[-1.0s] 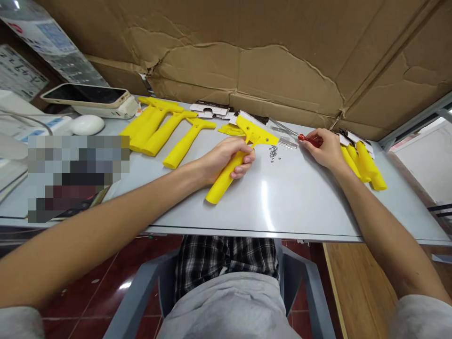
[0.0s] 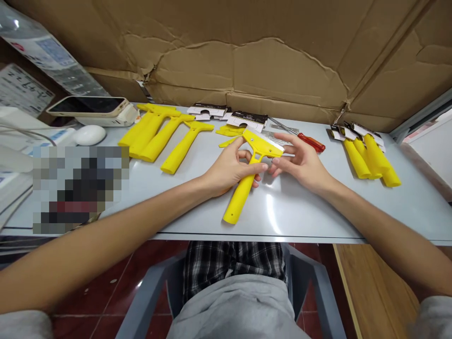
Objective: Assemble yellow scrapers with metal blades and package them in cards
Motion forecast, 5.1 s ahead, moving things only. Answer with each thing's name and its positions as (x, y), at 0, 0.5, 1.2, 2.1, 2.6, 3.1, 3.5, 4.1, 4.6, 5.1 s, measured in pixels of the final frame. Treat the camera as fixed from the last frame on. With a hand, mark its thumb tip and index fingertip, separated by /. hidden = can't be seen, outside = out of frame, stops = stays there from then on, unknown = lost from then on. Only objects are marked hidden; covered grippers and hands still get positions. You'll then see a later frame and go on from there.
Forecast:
yellow scraper with metal blade: (248, 178) (260, 186) (266, 195) (272, 176) (265, 178) (274, 166) (302, 136) (284, 157) (277, 166) (270, 180)
left hand: (274, 168)/(260, 141) (267, 154)/(261, 145) (263, 165)/(258, 153) (258, 149)/(249, 134) (250, 144)/(247, 134) (245, 132)/(237, 125) (242, 153)/(249, 150) (259, 163)/(263, 166) (254, 170)/(262, 171) (253, 154)/(253, 152)
right hand: (271, 161)/(270, 137) (276, 169)/(270, 149) (274, 167)/(268, 154) (270, 177)/(260, 164) (272, 167)/(263, 165) (269, 175)/(267, 168) (297, 140)/(298, 138) (276, 157)/(279, 153) (271, 173)/(271, 166) (268, 187)/(263, 179)

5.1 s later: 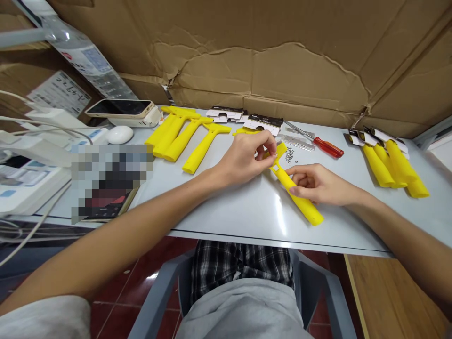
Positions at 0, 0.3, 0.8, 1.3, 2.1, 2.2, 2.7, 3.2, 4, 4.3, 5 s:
yellow scraper with metal blade: (287, 184) (287, 184) (289, 185) (289, 187) (289, 188) (290, 188) (287, 181) (279, 182) (260, 157) (256, 156) (263, 162)
left hand: (271, 157)/(272, 156) (274, 157)/(271, 154) (273, 157)/(270, 151) (275, 159)/(268, 151) (274, 158)/(267, 147) (273, 158)/(266, 146) (279, 157)/(276, 147) (289, 173)/(280, 152) (271, 162)/(281, 150) (270, 154)/(280, 140) (280, 151)/(279, 137)
right hand: (286, 191)/(279, 182) (287, 195)/(280, 188) (288, 194)/(282, 189) (288, 198)/(281, 190) (288, 197)/(279, 187) (288, 197)/(279, 186) (283, 190)/(278, 175) (274, 199)/(272, 184) (286, 170)/(282, 165) (298, 157)/(297, 158) (300, 163)/(291, 157)

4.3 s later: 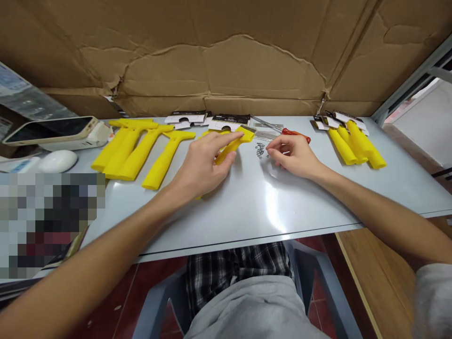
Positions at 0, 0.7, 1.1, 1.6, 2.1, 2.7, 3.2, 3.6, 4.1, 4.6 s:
yellow scraper with metal blade: (222, 158) (231, 163) (233, 164) (234, 165) (235, 168) (242, 181) stops
small metal screw: hidden hidden hidden (264, 153) (267, 141) (261, 156) (260, 158) (263, 156) (263, 154) (261, 152)
left hand: (236, 154)/(244, 137) (244, 148)/(243, 134) (244, 146)/(238, 134) (252, 154)/(243, 138) (255, 158)/(245, 137) (262, 176)/(262, 152) stops
right hand: (266, 151)/(267, 152) (271, 156)/(262, 152) (266, 153)/(260, 153) (268, 154)/(266, 154) (265, 146)/(267, 144) (259, 157)/(261, 155) (259, 159)/(260, 158) (263, 157)/(261, 157) (263, 155)/(261, 155) (261, 153)/(260, 152)

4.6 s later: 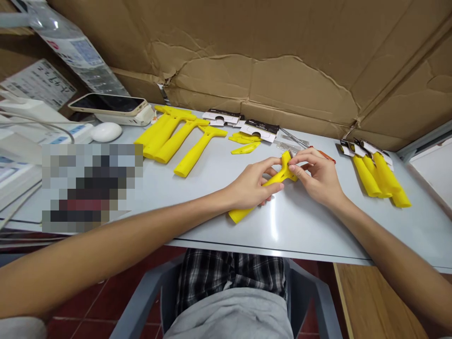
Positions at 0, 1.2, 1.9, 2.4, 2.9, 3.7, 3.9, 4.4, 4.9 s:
right hand: (290, 166)/(287, 164) (285, 167)/(289, 166) (288, 167)/(288, 173) (290, 164)/(293, 172) (290, 166)/(297, 178) (293, 166)/(297, 176) (292, 163)/(293, 175) (290, 166)/(289, 168) (290, 166)/(288, 167)

